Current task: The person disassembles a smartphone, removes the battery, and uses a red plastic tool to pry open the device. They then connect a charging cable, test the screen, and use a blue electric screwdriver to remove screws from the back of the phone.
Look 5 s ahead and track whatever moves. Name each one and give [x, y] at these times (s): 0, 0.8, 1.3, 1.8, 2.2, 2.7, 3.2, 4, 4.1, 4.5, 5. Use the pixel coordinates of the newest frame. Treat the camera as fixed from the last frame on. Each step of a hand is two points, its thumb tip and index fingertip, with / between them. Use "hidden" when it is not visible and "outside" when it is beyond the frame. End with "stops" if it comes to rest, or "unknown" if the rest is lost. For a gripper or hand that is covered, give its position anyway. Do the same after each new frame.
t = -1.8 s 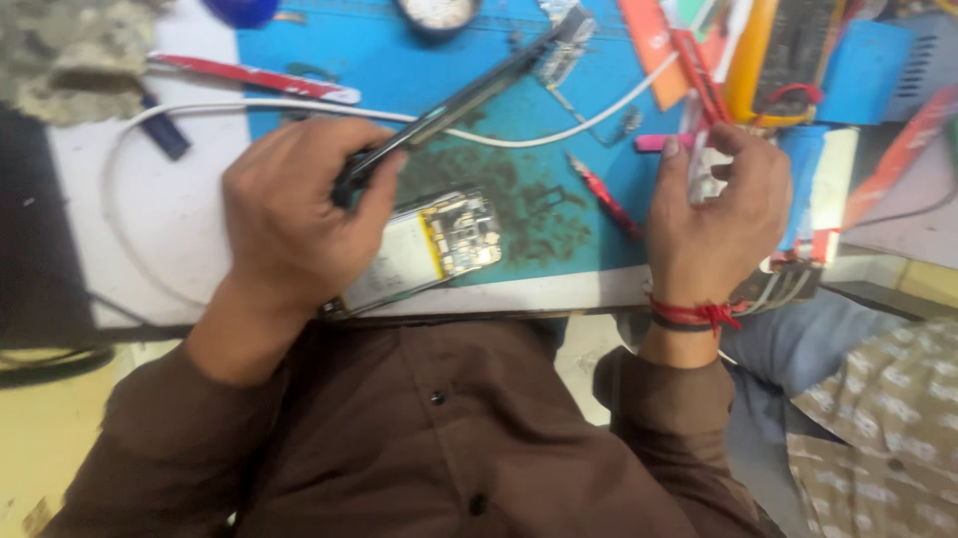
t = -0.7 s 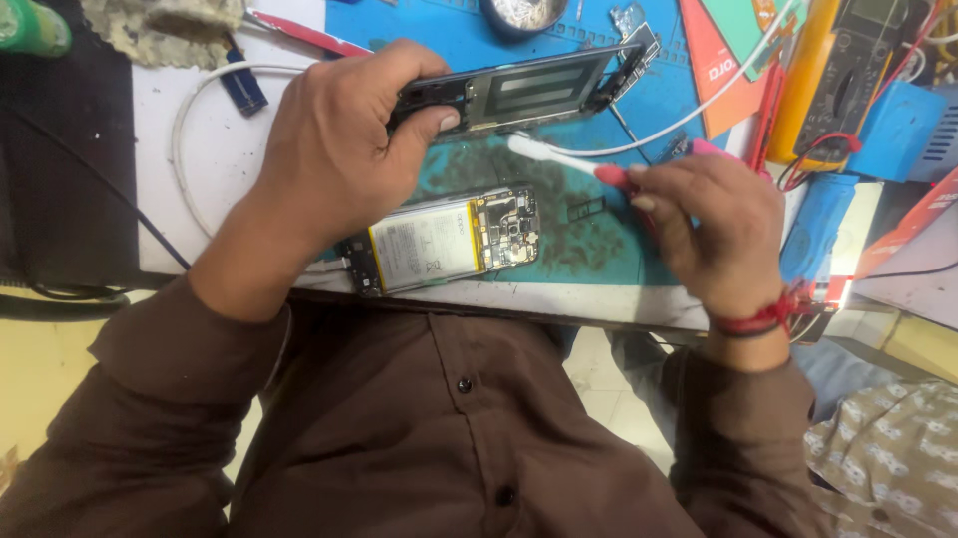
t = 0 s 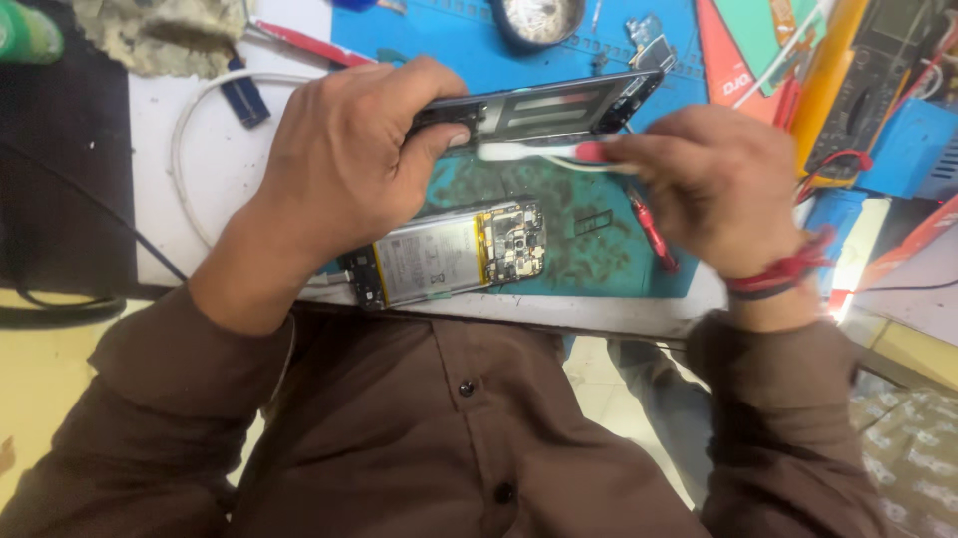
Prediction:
black phone back frame: [539, 112] [540, 109] [540, 117] [523, 138] [522, 135] [534, 134] stops
red and white toothbrush: [581, 152] [590, 152] [735, 172] [751, 139] stops
red precision screwdriver: [650, 229] [650, 229] [650, 229] [635, 193] [662, 246] [547, 253] [537, 244] [545, 242] [548, 245] [539, 247] [539, 244]
left hand: [463, 128]/[450, 107] [459, 132]/[448, 106] [458, 135]/[453, 117] [457, 164]/[445, 151] [458, 161]/[451, 145] [456, 160]/[452, 150] stops
right hand: [636, 158]/[611, 149] [611, 131]/[577, 122] [772, 189]/[773, 184] [647, 212]/[647, 198] [643, 232]/[687, 173] [511, 217]/[526, 206] [500, 214]/[515, 200] [506, 210]/[521, 203] [508, 210]/[523, 199] [501, 214]/[516, 207] [501, 212]/[513, 202]

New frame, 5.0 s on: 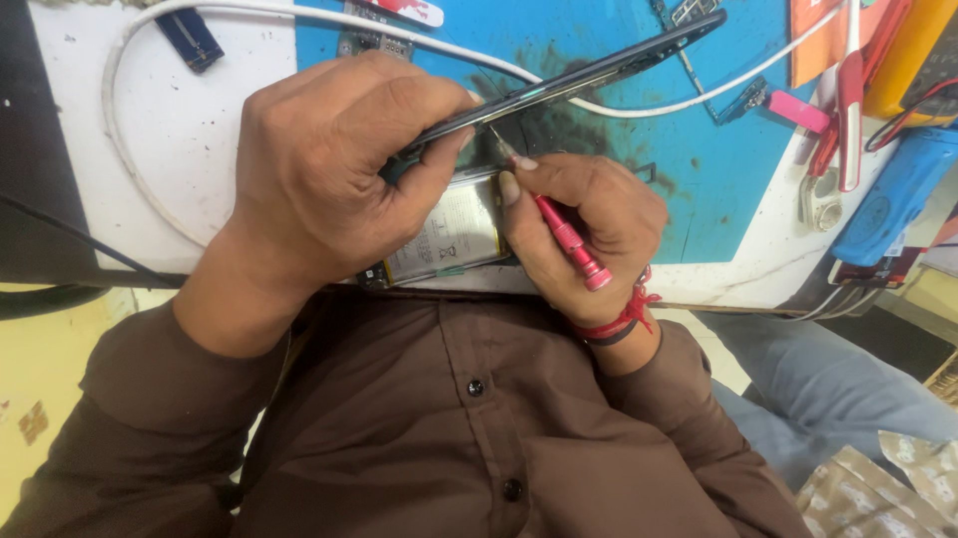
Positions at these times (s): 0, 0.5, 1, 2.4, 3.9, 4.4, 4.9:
black phone back frame: [557, 87] [559, 87] [557, 87] [565, 82] [613, 224] [719, 140] [773, 116]
opened smartphone with battery and screen: [454, 227] [454, 227] [454, 227] [454, 227] [454, 227] [470, 182] [480, 152]
red precision screwdriver: [558, 224] [560, 226] [581, 219] [574, 214] outside stops
white charging cable: [247, 6] [247, 6] [247, 6] [247, 6] [247, 6] [247, 6] [389, 56]
left hand: [457, 125]/[445, 113] [457, 125]/[445, 113] [456, 126]/[444, 115] [458, 119]/[449, 111] [553, 199]/[599, 91] [453, 224]/[426, 130] [517, 187]/[507, 124]
right hand: [510, 181]/[526, 169] [509, 191]/[516, 176] [528, 172]/[541, 167] [521, 169]/[540, 162] [738, 278]/[597, 215] [861, 219]/[693, 124] [902, 217]/[731, 103]

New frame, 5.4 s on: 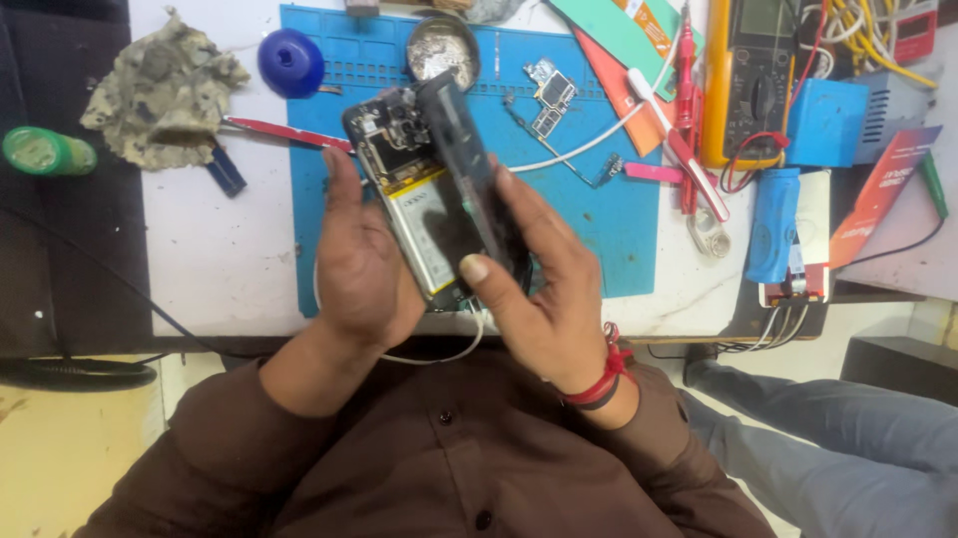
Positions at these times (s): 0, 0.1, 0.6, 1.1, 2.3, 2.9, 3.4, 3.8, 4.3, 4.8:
black phone back frame: [476, 187] [452, 186] [415, 176] [430, 215] [431, 255] [456, 234] [473, 227] [481, 219] [413, 157] [381, 134]
opened smartphone with battery and screen: [412, 202] [407, 207] [404, 188] [426, 218] [431, 258] [455, 237] [472, 229] [481, 222] [412, 157] [380, 135]
white charging cable: [412, 359] [394, 355] [299, 257] [380, 338] [379, 330] [389, 350] [402, 350] [423, 353] [434, 364] [467, 292]
left hand: [325, 154]/[454, 140] [326, 157]/[434, 130] [320, 153]/[454, 124] [353, 165]/[389, 139] [377, 221]/[405, 218] [378, 154]/[401, 211] [428, 220]/[440, 261] [464, 263]/[449, 289] [437, 225]/[458, 230] [368, 166]/[389, 218]
right hand: [476, 265]/[508, 177] [448, 268]/[489, 178] [413, 278]/[449, 191] [482, 242]/[480, 230] [462, 295]/[473, 268] [518, 240]/[505, 231] [536, 225]/[510, 223] [538, 220]/[504, 217] [488, 254]/[481, 277] [488, 258]/[517, 215]

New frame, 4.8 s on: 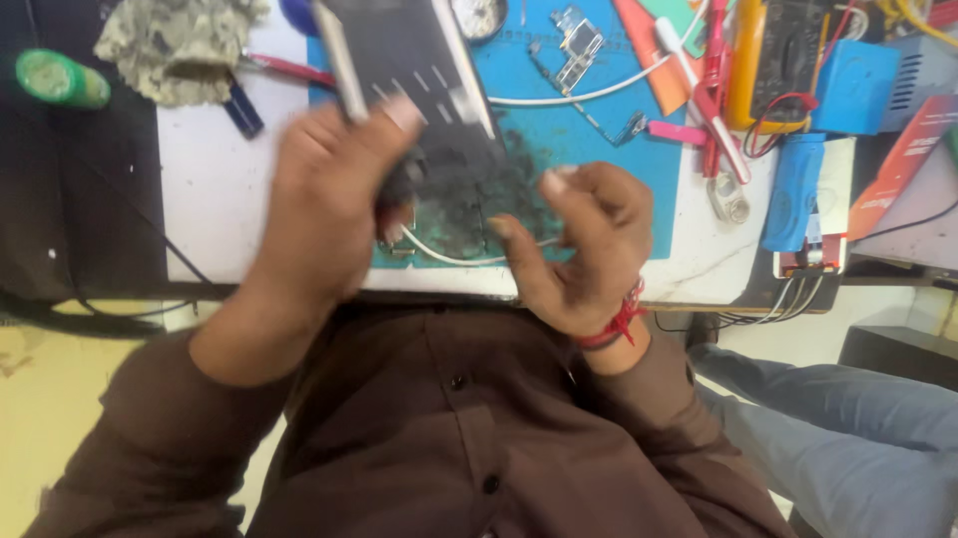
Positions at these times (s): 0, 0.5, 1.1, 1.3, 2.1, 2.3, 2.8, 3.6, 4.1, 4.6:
black phone back frame: [412, 82] [527, 213] [545, 201] [525, 183] [526, 142] [531, 147] [543, 122] [519, 147] [432, 116] [400, 112]
opened smartphone with battery and screen: [412, 82] [527, 217] [545, 204] [525, 187] [526, 146] [531, 152] [536, 137] [514, 155] [435, 127] [407, 120]
white charging cable: [457, 260] [457, 260] [457, 260] [457, 260] [457, 260] [457, 260] [457, 260] [457, 260] [499, 337] [505, 331]
left hand: [397, 116]/[414, 173] [486, 222]/[501, 192] [491, 209]/[525, 184] [500, 206]/[513, 151] [494, 156]/[490, 88] [501, 159]/[494, 91] [477, 135]/[484, 67] [521, 173]/[538, 127] [460, 184]/[528, 152] [517, 185]/[538, 148]
right hand: [511, 222]/[544, 178] [527, 224]/[541, 190] [531, 213]/[558, 169] [530, 193]/[562, 149] [520, 156]/[537, 125] [523, 155]/[539, 129] [534, 149]/[542, 149] [543, 162]/[572, 110] [555, 234]/[585, 207] [543, 210]/[563, 188]

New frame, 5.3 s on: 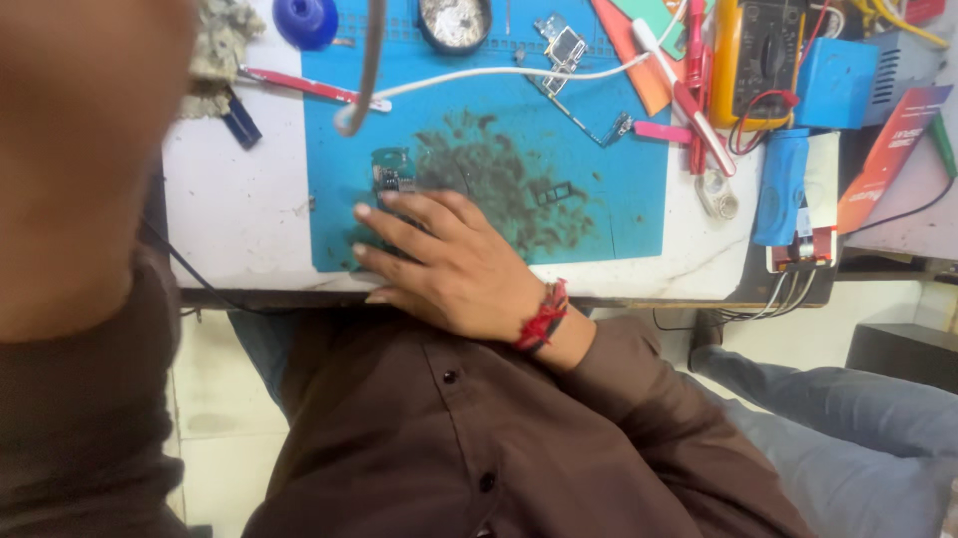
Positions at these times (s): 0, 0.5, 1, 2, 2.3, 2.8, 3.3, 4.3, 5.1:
black phone back frame: [364, 119] [366, 125] [437, 183] [380, 208] [394, 218] [365, 234] [373, 228] [369, 224] [375, 248]
opened smartphone with battery and screen: [382, 129] [391, 136] [444, 182] [398, 190] [406, 193] [403, 186] [401, 189] [395, 181] [415, 183]
white charging cable: [359, 105] [437, 162] [540, 174] [368, 340] [363, 350] [292, 406] [316, 402] [308, 396] [304, 396]
green circuit board: [394, 173] [514, 99] stops
left hand: [180, 45]/[157, 27] [406, 128]/[388, 63] [454, 268]/[401, 86] [460, 241]/[349, 124] [458, 244]/[358, 129] [453, 251]/[328, 153] [466, 249]/[334, 159] [458, 246]/[327, 154] [440, 264]/[339, 182]
right hand: [392, 293]/[382, 254] [462, 262]/[475, 195] [433, 309]/[464, 161] [453, 245]/[472, 214] [470, 228]/[479, 213] [418, 301]/[429, 265] [393, 286]/[427, 245] [398, 272]/[407, 235] [406, 290]/[429, 255]

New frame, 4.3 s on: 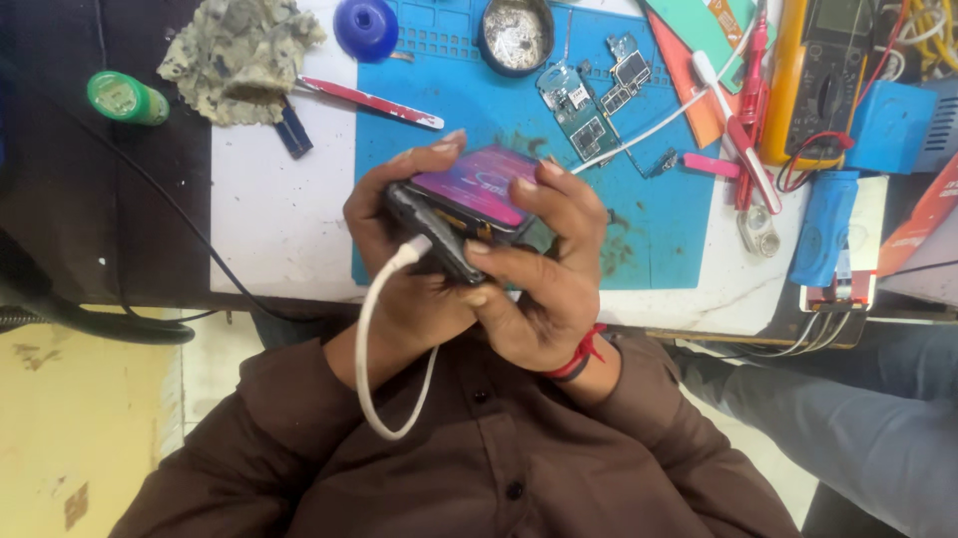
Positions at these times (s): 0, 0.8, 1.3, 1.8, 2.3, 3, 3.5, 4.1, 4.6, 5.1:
black phone back frame: [442, 239] [442, 261] [428, 244] [422, 233] [430, 226] [428, 224] [438, 205] [442, 194] [444, 189] [440, 217]
opened smartphone with battery and screen: [472, 197] [487, 197] [487, 184] [474, 180] [466, 171] [465, 171] [465, 161] [457, 154] [457, 151] [451, 167]
white charging cable: [368, 407] [370, 399] [318, 382] [293, 370] [262, 349] [257, 337] [247, 307] [226, 279] [226, 280] [234, 296]
left hand: [527, 266]/[410, 167] [505, 281]/[416, 195] [504, 278]/[401, 170] [503, 240]/[396, 168] [485, 250]/[368, 144] [461, 251]/[376, 141] [443, 229]/[375, 127] [411, 215]/[368, 116] [414, 208]/[367, 115] [445, 223]/[365, 106]
right hand: [466, 290]/[478, 253] [467, 303]/[496, 273] [465, 269]/[475, 255] [462, 266]/[474, 233] [492, 237]/[493, 210] [474, 230]/[476, 211] [502, 205]/[501, 195] [538, 192]/[539, 178] [514, 204]/[527, 168] [485, 225]/[511, 149]

